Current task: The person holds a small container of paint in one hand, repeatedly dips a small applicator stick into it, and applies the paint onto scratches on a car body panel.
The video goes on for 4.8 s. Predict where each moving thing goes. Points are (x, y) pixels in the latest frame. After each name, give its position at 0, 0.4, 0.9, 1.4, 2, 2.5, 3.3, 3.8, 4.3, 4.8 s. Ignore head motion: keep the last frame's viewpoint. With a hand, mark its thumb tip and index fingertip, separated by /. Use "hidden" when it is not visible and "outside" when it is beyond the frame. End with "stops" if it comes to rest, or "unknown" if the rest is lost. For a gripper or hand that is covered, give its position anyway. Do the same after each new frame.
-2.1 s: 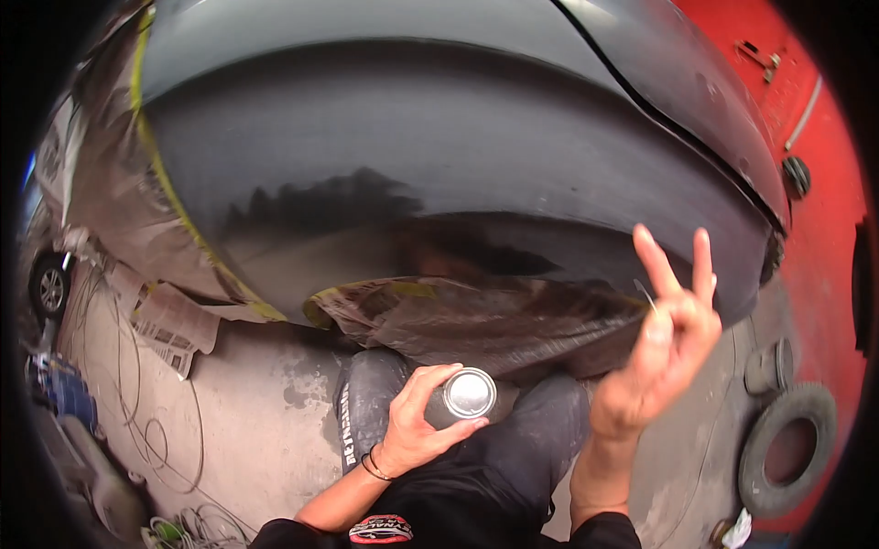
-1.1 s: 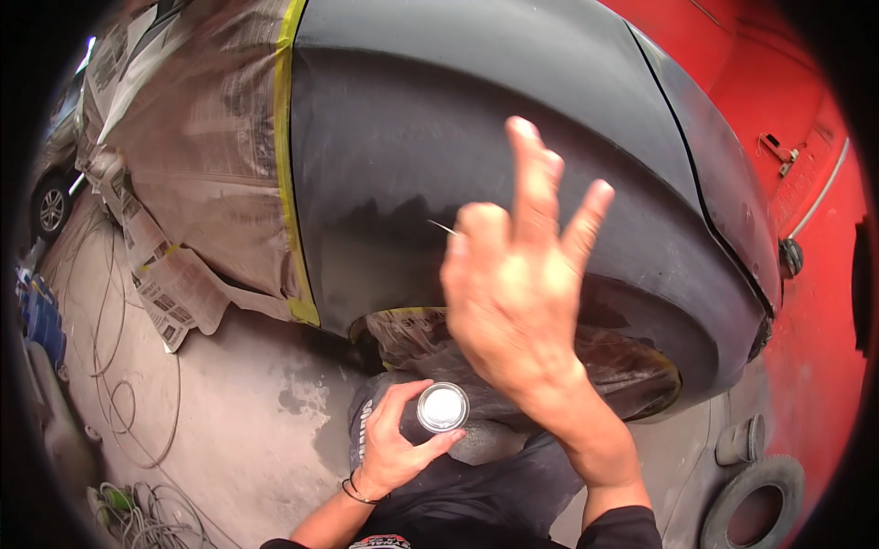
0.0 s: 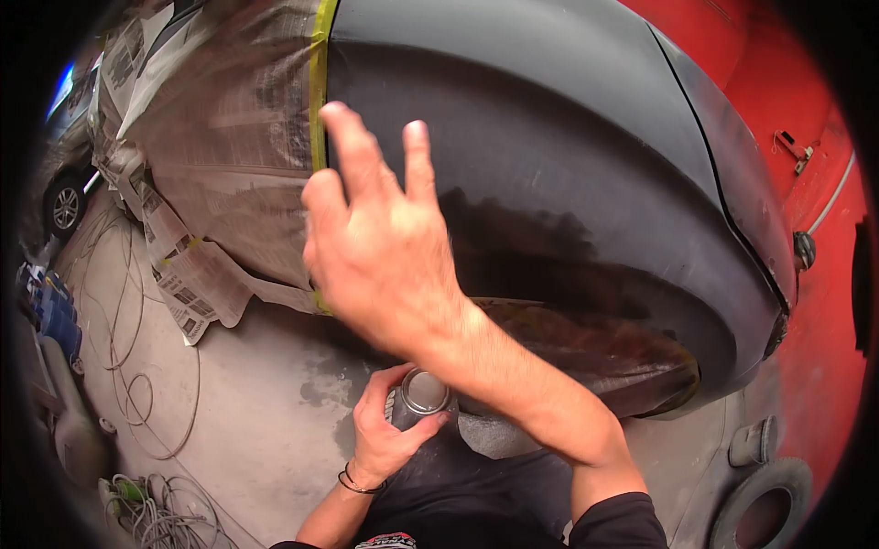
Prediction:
small round metal paint can: (423, 394) (445, 392) (537, 384) (522, 391) (509, 388) (501, 392) (497, 391) (495, 392) (494, 394) (507, 411)
thin paper applicator stick: (498, 343) (549, 370) (607, 398) (568, 412) (564, 409) (653, 291) (644, 270) (647, 272) (640, 268) (638, 268)
left hand: (441, 414)/(409, 370) (464, 415)/(436, 364) (536, 412)/(534, 354) (514, 413)/(524, 366) (512, 412)/(507, 361) (507, 417)/(497, 364) (503, 416)/(492, 363) (500, 416)/(490, 364) (499, 419)/(489, 366) (513, 439)/(504, 386)
right hand: (331, 219)/(336, 202) (538, 366)/(548, 361) (601, 395)/(610, 389) (561, 411)/(569, 404) (562, 407)/(572, 402) (642, 280)/(654, 286) (636, 255)/(645, 260) (639, 261)/(651, 264) (633, 255)/(642, 260) (636, 258)/(642, 265)

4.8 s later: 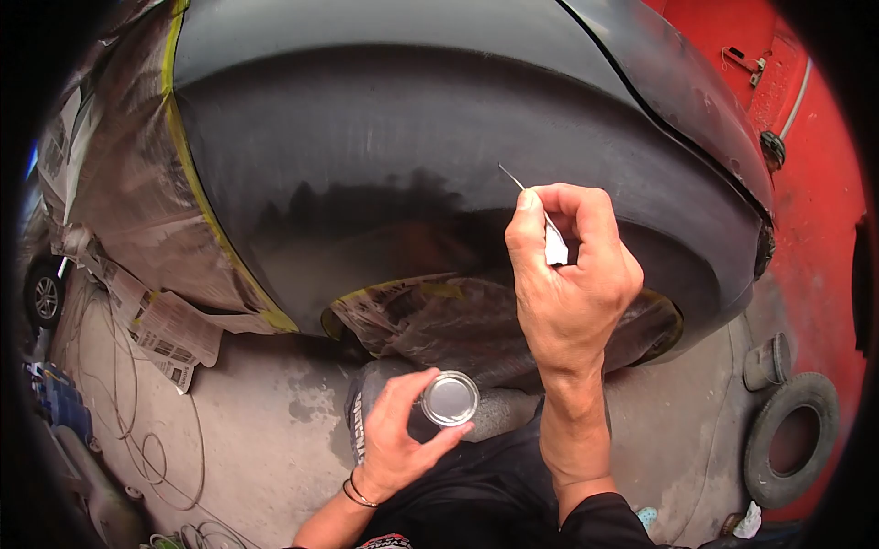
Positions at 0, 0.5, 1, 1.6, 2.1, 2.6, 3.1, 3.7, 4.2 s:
small round metal paint can: (448, 399) (517, 502) (537, 547) hidden hidden hidden hidden (772, 42) (731, 82)
thin paper applicator stick: (537, 207) (582, 284) (610, 283) hidden hidden hidden hidden (746, 32) outside
left hand: (465, 427)/(435, 374) (515, 528)/(515, 476) outside/(540, 492) unknown
right hand: (531, 195)/(542, 202) (572, 285)/(587, 287) (596, 284)/(615, 275) (580, 67)/(587, 73) (676, 172)/(675, 168) unknown

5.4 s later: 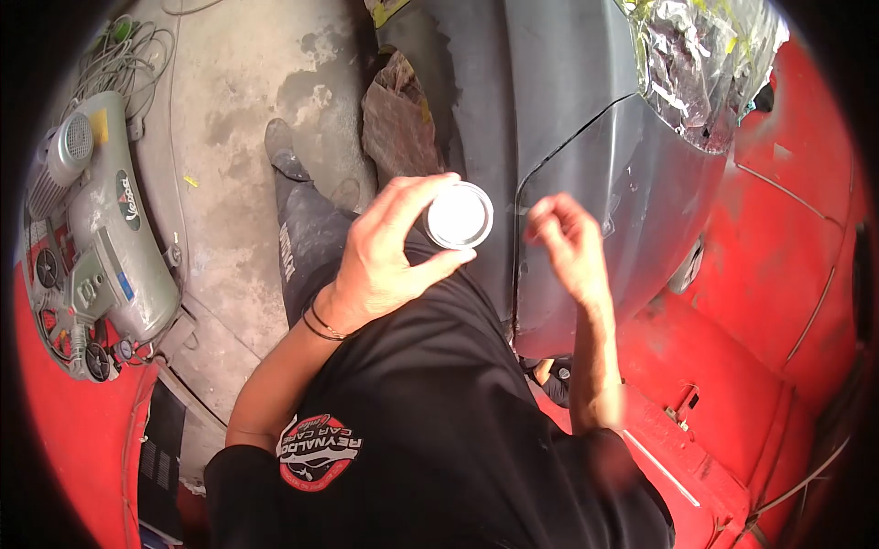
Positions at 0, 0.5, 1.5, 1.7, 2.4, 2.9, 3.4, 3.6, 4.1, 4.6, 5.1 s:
small round metal paint can: (457, 215) (423, 228) (413, 227) (411, 226) (410, 225) (408, 219) (463, 243) (461, 266) (417, 292) (334, 263) (279, 209)
thin paper applicator stick: hidden (558, 161) (555, 159) (553, 159) (553, 157) (552, 163) (500, 189) (472, 204) hidden hidden hidden
left hand: (461, 249)/(455, 176) (431, 260)/(416, 190) (420, 258)/(404, 189) (419, 257)/(401, 188) (418, 256)/(399, 187) (418, 252)/(398, 182) (459, 278)/(465, 204) (456, 303)/(467, 228) (410, 333)/(427, 248) (333, 307)/(336, 211) (301, 261)/(275, 151)
right hand: (536, 213)/(531, 222) (558, 160)/(562, 165) (553, 156)/(563, 160) (552, 160)/(561, 163) (552, 159)/(562, 160) (552, 165)/(561, 167) (480, 216)/(469, 216) (481, 215)/(467, 207) (412, 248)/(411, 230) (414, 313)/(413, 317) (435, 392)/(420, 385)

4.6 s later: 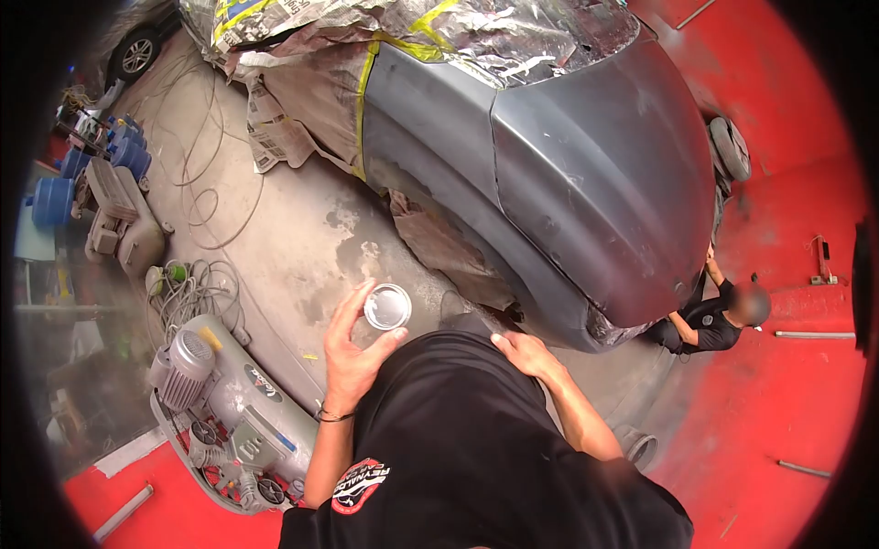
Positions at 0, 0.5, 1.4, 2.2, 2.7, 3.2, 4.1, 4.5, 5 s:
small round metal paint can: (386, 307) (347, 295) (347, 311) (340, 333) (314, 317) (379, 286) (386, 272) (333, 284) (346, 307)
left hand: (399, 332)/(372, 282) (370, 314)/(332, 273) (368, 330)/(328, 294) (356, 348)/(327, 316) (332, 328)/(295, 304) (391, 299)/(360, 274) (398, 287)/(367, 261) (354, 297)/(312, 273) (364, 325)/(320, 289)
right hand: (492, 337)/(500, 344) (554, 393)/(542, 396) (514, 514)/(469, 519) (455, 503)/(421, 509) (449, 357)/(440, 362) (472, 361)/(478, 328) (466, 349)/(464, 344) (455, 396)/(430, 414) (472, 373)/(475, 377)

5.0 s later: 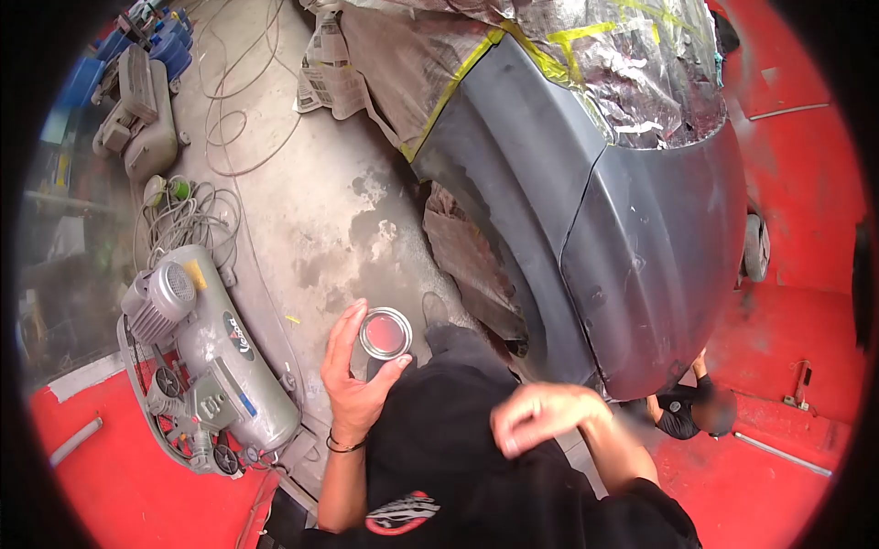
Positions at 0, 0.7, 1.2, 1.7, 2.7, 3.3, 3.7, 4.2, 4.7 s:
small round metal paint can: (385, 335) (417, 299) (430, 270) (438, 264) (479, 262) (481, 183) (441, 145) stops
thin paper applicator stick: hidden hidden hidden hidden hidden (483, 163) (489, 139) (473, 145) (470, 155)
left hand: (399, 358)/(360, 307) (427, 318)/(404, 278) (437, 283)/(422, 256) (447, 277)/(431, 249) (481, 292)/(477, 229) (477, 218)/(471, 152) (450, 171)/(435, 121) (445, 159)/(430, 111) (447, 163)/(433, 115)
right hand: (502, 442)/(502, 444) (434, 366)/(448, 339) (437, 331)/(444, 306) (433, 330)/(438, 309) (489, 248)/(467, 251) (496, 169)/(484, 169) (496, 146)/(497, 137) (477, 152)/(481, 145) (472, 159)/(478, 154)

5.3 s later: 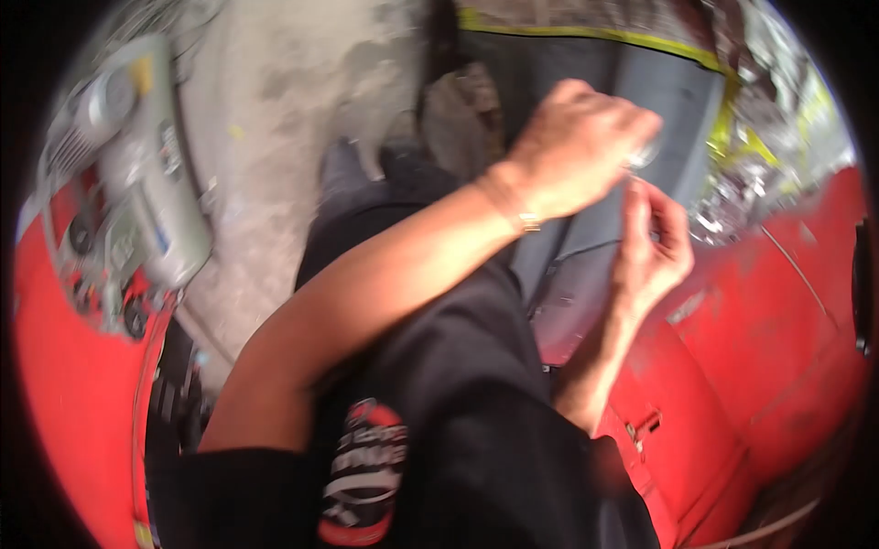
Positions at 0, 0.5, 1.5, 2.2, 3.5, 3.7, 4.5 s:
small round metal paint can: (641, 148) (549, 96) (531, 87) (533, 83) (575, 94) stops
thin paper applicator stick: (633, 176) (654, 119) (644, 106) (642, 106) (597, 114) (593, 119) (631, 114)
left hand: (625, 172)/(649, 137) (537, 120)/(558, 71) (524, 112)/(540, 62) (525, 107)/(542, 58) (561, 117)/(588, 70) stops
right hand: (637, 196)/(643, 194) (652, 127)/(657, 125) (644, 112)/(648, 108) (644, 113)/(648, 109) (601, 128)/(608, 121) (597, 131)/(604, 124) (634, 124)/(641, 120)

